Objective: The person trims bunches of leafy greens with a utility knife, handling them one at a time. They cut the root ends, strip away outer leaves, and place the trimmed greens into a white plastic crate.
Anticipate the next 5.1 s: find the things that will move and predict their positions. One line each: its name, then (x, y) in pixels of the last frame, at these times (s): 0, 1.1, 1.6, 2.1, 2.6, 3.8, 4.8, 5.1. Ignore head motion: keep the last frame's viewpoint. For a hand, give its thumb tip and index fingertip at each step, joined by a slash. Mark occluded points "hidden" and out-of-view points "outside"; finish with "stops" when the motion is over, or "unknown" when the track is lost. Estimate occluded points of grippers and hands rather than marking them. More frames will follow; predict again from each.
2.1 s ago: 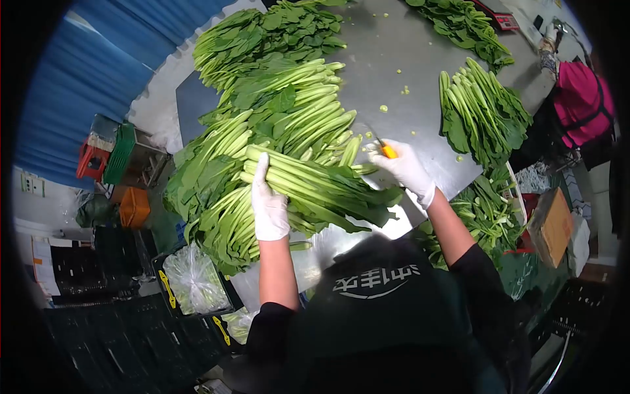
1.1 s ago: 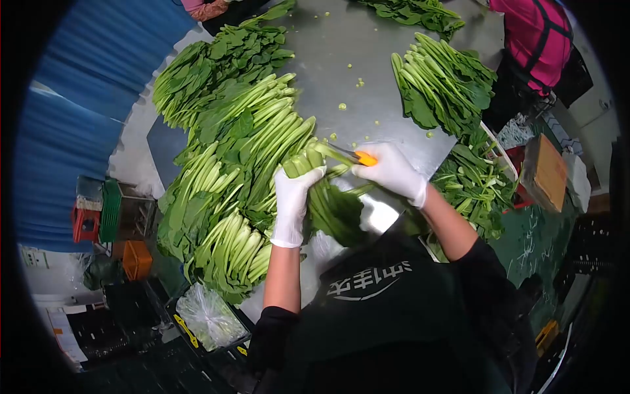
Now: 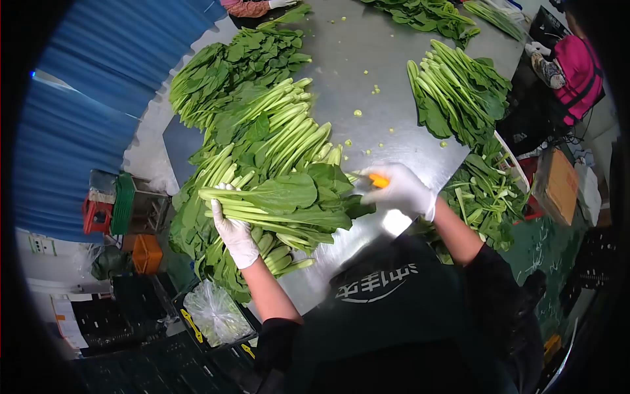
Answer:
orange utility knife: (375, 179) (536, 198) (397, 189) (462, 93) (400, 123) (416, 185) (378, 190) (358, 178)
large bunch of leafy greens: (285, 205) (294, 211) (376, 212) (442, 87) (441, 97) stops
small bunch of leafy greens: hidden hidden hidden hidden (343, 197) (320, 183) (327, 205) (333, 197)
loose outer leaves: hidden hidden hidden hidden hidden (387, 227) (373, 229) (373, 229)
left hand: (213, 201)/(216, 187) (240, 180)/(240, 169) (340, 163)/(344, 161) (351, 166)/(353, 160) (363, 193)/(360, 187) (339, 165)/(327, 159) (340, 209)/(331, 192) (341, 199)/(335, 186)
right hand: (367, 198)/(367, 181) (522, 197)/(524, 194) (388, 207)/(386, 180) (452, 105)/(453, 86) (395, 128)/(395, 118) (407, 189)/(407, 183) (369, 199)/(367, 194) (345, 194)/(344, 184)

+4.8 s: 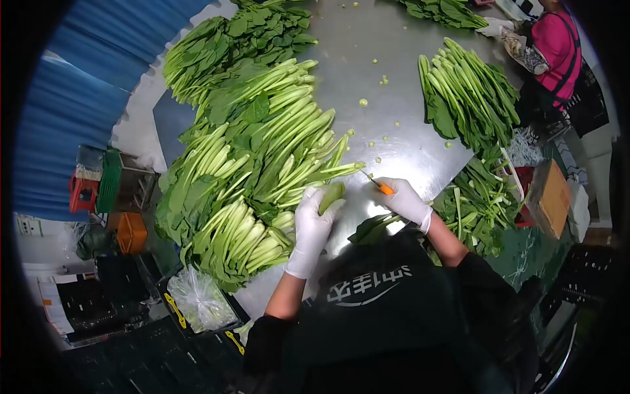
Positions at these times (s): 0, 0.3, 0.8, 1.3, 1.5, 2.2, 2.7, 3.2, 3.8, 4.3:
orange utility knife: (382, 187) (365, 174) (410, 160) (377, 160) (363, 174) (391, 190) (361, 191) (425, 166) (390, 186) (361, 194)
small bunch of leafy greens: (330, 200) (336, 192) (314, 143) (306, 153) (315, 184) (332, 206) (331, 216) (268, 219) (299, 213) (311, 213)
loose outer leaves: (374, 229) (374, 229) (380, 209) (368, 221) (368, 221) (368, 221) (368, 221) (371, 223) (364, 229) (364, 229)
left hand: (343, 205)/(335, 187) (344, 194)/(339, 180) (319, 138)/(311, 133) (307, 147)/(304, 133) (321, 183)/(316, 172) (344, 207)/(341, 192) (335, 212)/(328, 195) (279, 211)/(274, 204) (308, 202)/(294, 191) (324, 210)/(318, 199)
right hand: (372, 195)/(370, 190) (350, 190)/(350, 179) (394, 172)/(393, 162) (367, 165)/(368, 153) (356, 177)/(353, 162) (381, 194)/(381, 189) (346, 209)/(340, 198) (413, 175)/(414, 170) (383, 194)/(385, 181) (364, 202)/(358, 187)

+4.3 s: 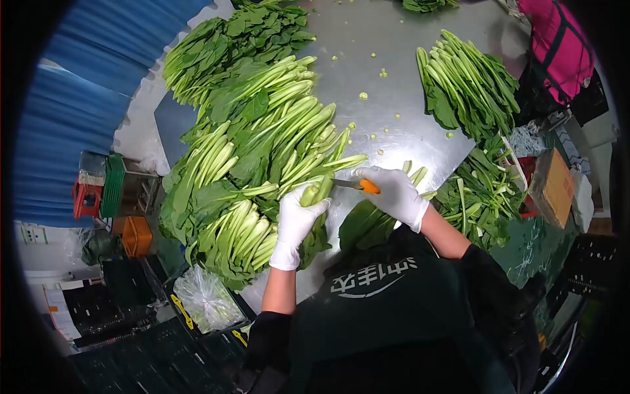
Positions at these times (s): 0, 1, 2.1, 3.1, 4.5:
orange utility knife: (364, 185) (365, 155) (305, 177) (362, 181) (461, 74)
small bunch of leafy greens: (315, 205) (228, 231) (274, 236) (306, 205) (448, 69)
left hand: (327, 202)/(322, 191) (175, 229)/(177, 220) (260, 236)/(248, 226) (317, 200)/(309, 192) (342, 146)/(341, 142)
right hand: (367, 193)/(361, 177) (360, 163)/(362, 150) (289, 180)/(293, 186) (360, 192)/(360, 185) (460, 83)/(459, 70)

